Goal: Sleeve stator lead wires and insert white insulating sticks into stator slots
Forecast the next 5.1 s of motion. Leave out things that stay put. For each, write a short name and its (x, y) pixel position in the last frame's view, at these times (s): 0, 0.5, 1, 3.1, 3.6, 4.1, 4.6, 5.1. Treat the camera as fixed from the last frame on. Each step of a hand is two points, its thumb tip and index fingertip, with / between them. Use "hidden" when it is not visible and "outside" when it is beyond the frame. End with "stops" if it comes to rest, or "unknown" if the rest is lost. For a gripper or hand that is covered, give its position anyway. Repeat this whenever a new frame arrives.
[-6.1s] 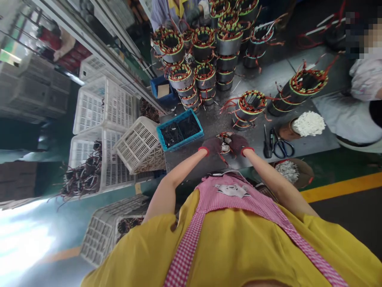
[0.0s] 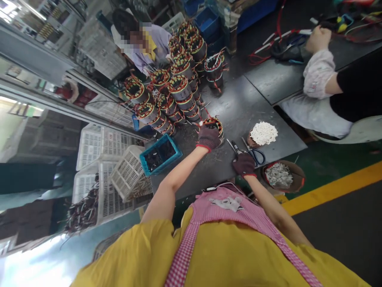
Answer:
tall stack of wound stators: (212, 132) (192, 145) (192, 145) (191, 154) (176, 170) (163, 184) stops
black-handled metal pick: (227, 153) (218, 154) (212, 158) hidden (219, 139) stops
left hand: (220, 137)/(214, 135) (196, 155)/(193, 148) (195, 155)/(192, 151) (188, 169)/(190, 168) unknown

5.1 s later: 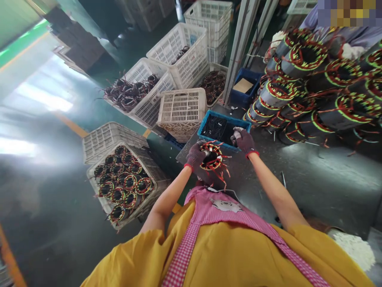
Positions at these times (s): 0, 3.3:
right hand: (235, 133)/(232, 132) (230, 147)/(227, 146)

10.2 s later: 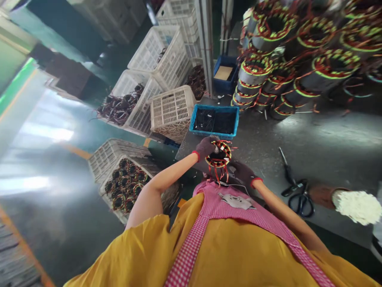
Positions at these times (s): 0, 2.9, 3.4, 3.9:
tall stack of wound stators: (218, 156) (253, 156) stops
left hand: (215, 150)/(219, 142) (255, 147)/(256, 148) (245, 161)/(246, 155) (258, 166)/(262, 161)
right hand: (231, 169)/(226, 164) (265, 152)/(267, 145) (262, 145)/(262, 144) (273, 165)/(269, 160)

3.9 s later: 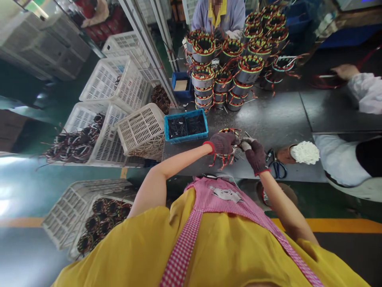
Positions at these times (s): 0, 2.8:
left hand: (232, 148)/(234, 144) (223, 143)/(222, 141)
right hand: (242, 143)/(239, 141) (235, 149)/(233, 146)

